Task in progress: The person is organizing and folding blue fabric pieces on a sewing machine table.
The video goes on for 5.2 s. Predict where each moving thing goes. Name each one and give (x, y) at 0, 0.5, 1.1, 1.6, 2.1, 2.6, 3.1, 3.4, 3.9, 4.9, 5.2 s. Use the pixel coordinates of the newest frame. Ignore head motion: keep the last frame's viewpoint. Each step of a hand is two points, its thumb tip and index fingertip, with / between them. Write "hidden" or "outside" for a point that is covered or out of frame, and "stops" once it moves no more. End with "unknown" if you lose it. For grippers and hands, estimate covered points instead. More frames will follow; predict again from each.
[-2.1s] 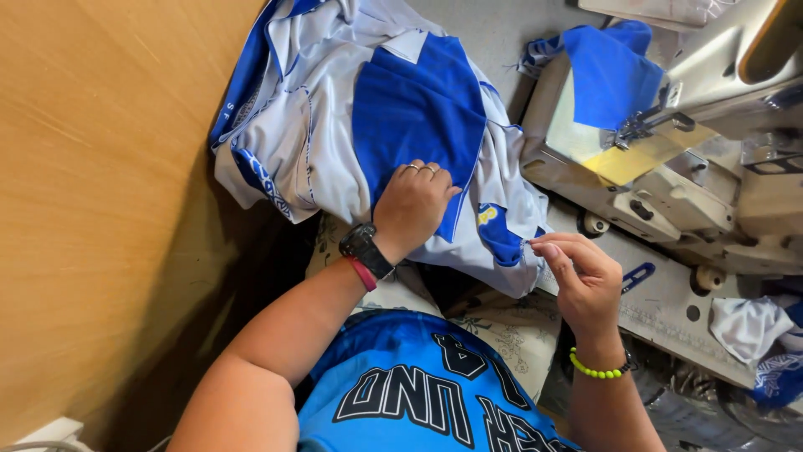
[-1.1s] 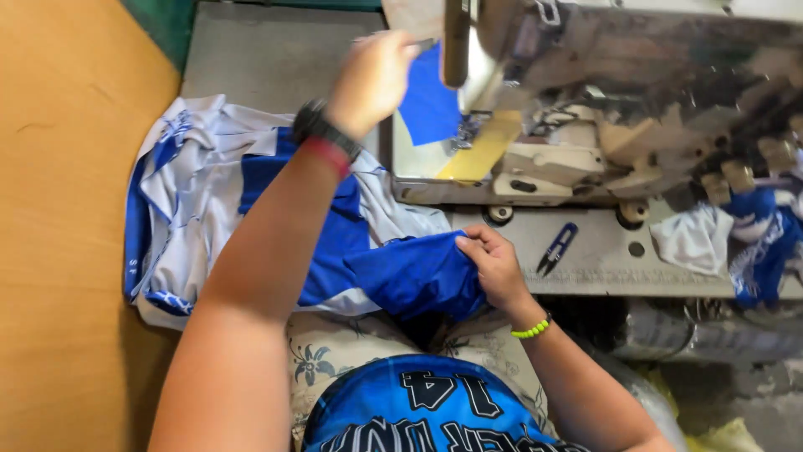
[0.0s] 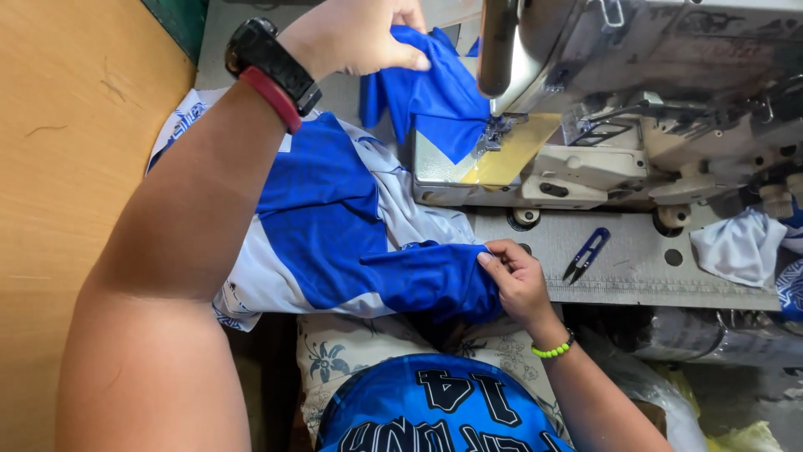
blue fabric piece with white underside: (433, 94) (435, 151) (435, 154) (438, 155) (439, 150) (441, 118) (453, 132) (442, 134) (435, 127) (432, 130) (429, 135)
blue fabric piece with white underside: (433, 281) (437, 281) (446, 280) (454, 284) (450, 282) (633, 303) (683, 271) (685, 263) (688, 256) (705, 264) (795, 249)
left hand: (426, 56)/(423, 34) (453, 204)/(450, 204) (447, 209)/(439, 201) (462, 206)/(462, 202) (449, 191)/(453, 176) (430, 35)/(409, 1) (462, 19)/outside (461, 41)/(467, 21) (409, 89)/(415, 76) (388, 108)/(396, 103) (388, 107)/(396, 103)
right hand: (483, 258)/(477, 254) (476, 257)/(472, 253) (477, 255)/(474, 253) (476, 255)/(473, 253) (481, 255)/(477, 253) (687, 240)/(689, 238) (764, 197)/(787, 196) (767, 201)/(774, 205) (773, 194)/(751, 211) outside outside

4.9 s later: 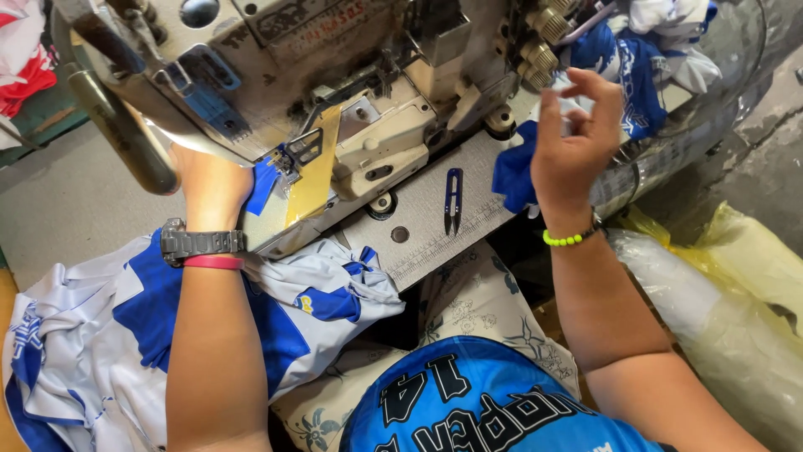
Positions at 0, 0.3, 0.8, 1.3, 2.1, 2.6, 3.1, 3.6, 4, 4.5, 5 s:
blue fabric piece with white underside: (262, 185) (264, 189) (264, 187) (244, 178) (217, 186) stops
blue fabric piece with white underside: (516, 171) (537, 137) (539, 115) (531, 121) (413, 364) (328, 326) (335, 312) (343, 324) (347, 341) (333, 361) (315, 286)
left hand: (204, 196)/(207, 187) (204, 194)/(208, 186) (196, 113)/(204, 105) (181, 130)/(182, 120) (415, 338)/(397, 280) (328, 305)/(316, 289) (333, 292)/(331, 290) (335, 295)/(337, 285) (330, 326)/(342, 308) (326, 338)/(321, 312) (296, 204)/(295, 207)
right hand: (550, 85)/(564, 76) outside outside (552, 3)/(580, 5) (408, 320)/(376, 321) (352, 345)/(346, 329) (356, 296)/(354, 291) (350, 276)/(346, 278) (349, 318)/(346, 295) (360, 321)/(353, 306) (324, 251)/(329, 236)

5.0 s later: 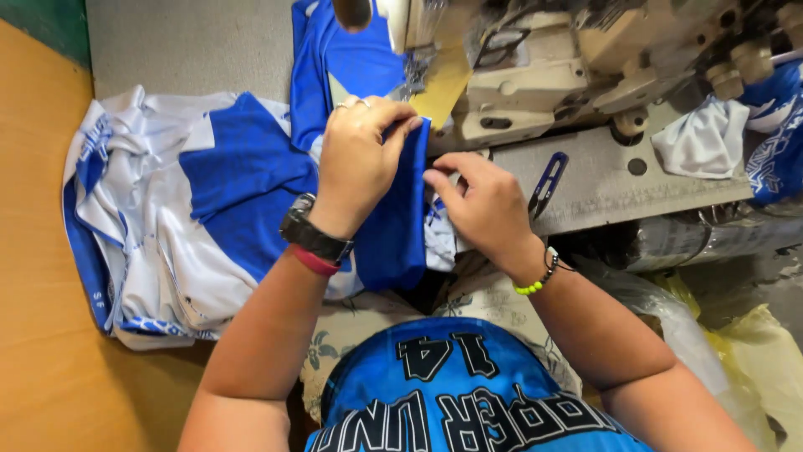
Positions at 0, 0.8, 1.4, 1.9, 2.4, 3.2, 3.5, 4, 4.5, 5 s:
blue fabric piece with white underside: (399, 207) (409, 191) (417, 204) (421, 214) (431, 218) (398, 161) (397, 158) (366, 171) (335, 170) (386, 214)
left hand: (420, 115)/(416, 119) (412, 141)/(415, 119) (420, 147)/(417, 112) (422, 126)/(417, 91) (431, 130)/(427, 107) (458, 227)/(432, 224) (403, 211)/(408, 212) (259, 220)/(269, 189) (248, 191)/(250, 171) (434, 267)/(444, 183)
right hand: (422, 176)/(431, 163) (428, 147)/(428, 120) (430, 150)/(427, 119) (427, 131)/(425, 96) (435, 136)/(435, 108) (432, 141)/(427, 95) (439, 140)/(429, 103) (433, 180)/(427, 180) (404, 203)/(396, 188) (465, 177)/(500, 137)

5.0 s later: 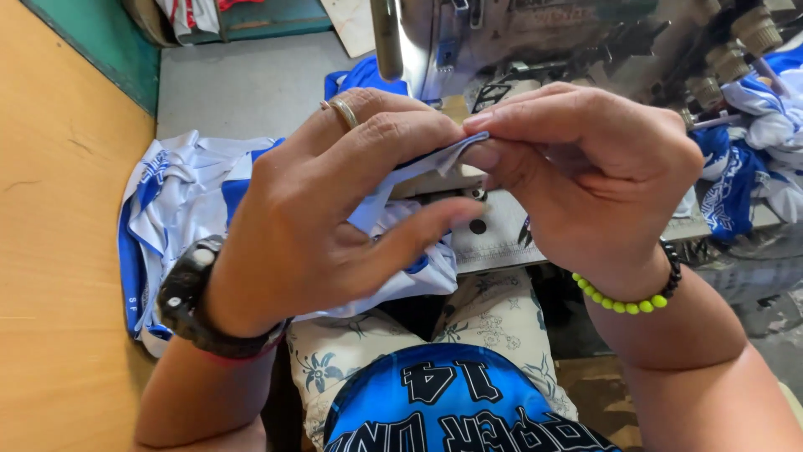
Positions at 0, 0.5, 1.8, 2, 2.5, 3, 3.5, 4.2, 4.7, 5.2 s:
blue fabric piece with white underside: (420, 163) (538, 119) (419, 213) (417, 195) (404, 171) (423, 134) (399, 129) (415, 178) (400, 162) (406, 160)
left hand: (449, 180)/(455, 135) (489, 217)/(490, 208) (409, 133)/(410, 114) (406, 113)/(406, 110) (390, 91)/(388, 82) unknown
right hand: (464, 149)/(484, 126) (469, 177)/(445, 165) (466, 279)/(443, 278) (455, 256)/(439, 252) (438, 195)/(429, 190) (450, 135)/(447, 131) (452, 159)/(432, 153) (448, 215)/(437, 214) (442, 175)/(436, 174) (437, 175)/(437, 160)

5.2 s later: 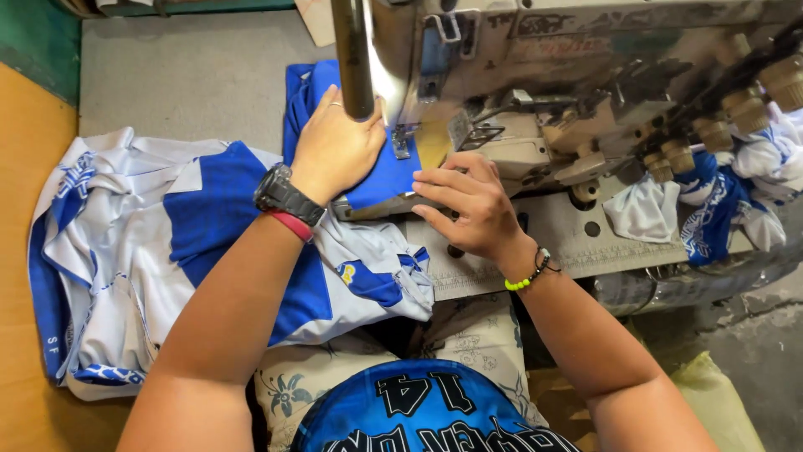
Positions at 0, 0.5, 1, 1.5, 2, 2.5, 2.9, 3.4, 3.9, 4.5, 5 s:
blue fabric piece with white underside: (380, 173) (371, 134) (380, 76) (344, 173) (346, 184) (344, 174) (355, 128) stops
blue fabric piece with white underside: (220, 213) (220, 213) (220, 213) (220, 213) (220, 213) (220, 213) (220, 213) (272, 250) (258, 251) (396, 320) (422, 333)
left hand: (378, 114)/(373, 118) (380, 75)/(377, 66) (360, 14)/(357, 10) (326, 248)/(340, 236) (326, 270)/(330, 275) (299, 238)/(301, 229) (273, 212)/(272, 214) (237, 158)/(237, 169) (195, 161)/(193, 158) (376, 323)/(391, 293) (411, 333)/(413, 318)
right hand: (414, 202)/(415, 187) (426, 230)/(433, 202) (431, 267)/(433, 257) (427, 265)/(429, 257) (427, 263)/(429, 256) (427, 261)/(428, 256) (428, 262)/(430, 258) (431, 265)/(430, 260) (429, 268)/(431, 263) (403, 328)/(403, 314) (442, 333)/(435, 321)

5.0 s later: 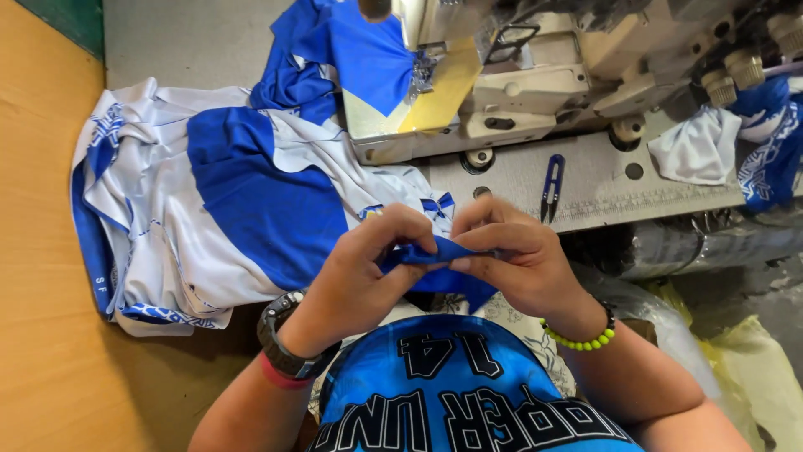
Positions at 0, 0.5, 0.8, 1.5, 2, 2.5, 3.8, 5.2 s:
blue fabric piece with white underside: (442, 266) (432, 262) (438, 258) (422, 303) (406, 221) (416, 186) (425, 190) (292, 191)
left hand: (430, 262)/(431, 245) (444, 258)/(438, 244) (439, 248)/(435, 244) (437, 282)/(447, 251) (428, 155)/(422, 148) (426, 114)/(424, 108) (424, 110)/(416, 91) (310, 221)/(302, 199)
right hand: (462, 264)/(454, 250) (460, 260)/(452, 246) (465, 243)/(466, 233) (449, 291)/(443, 272) (429, 242)/(432, 234) (433, 144)/(436, 120) (436, 129)/(438, 100) (362, 213)/(352, 158)

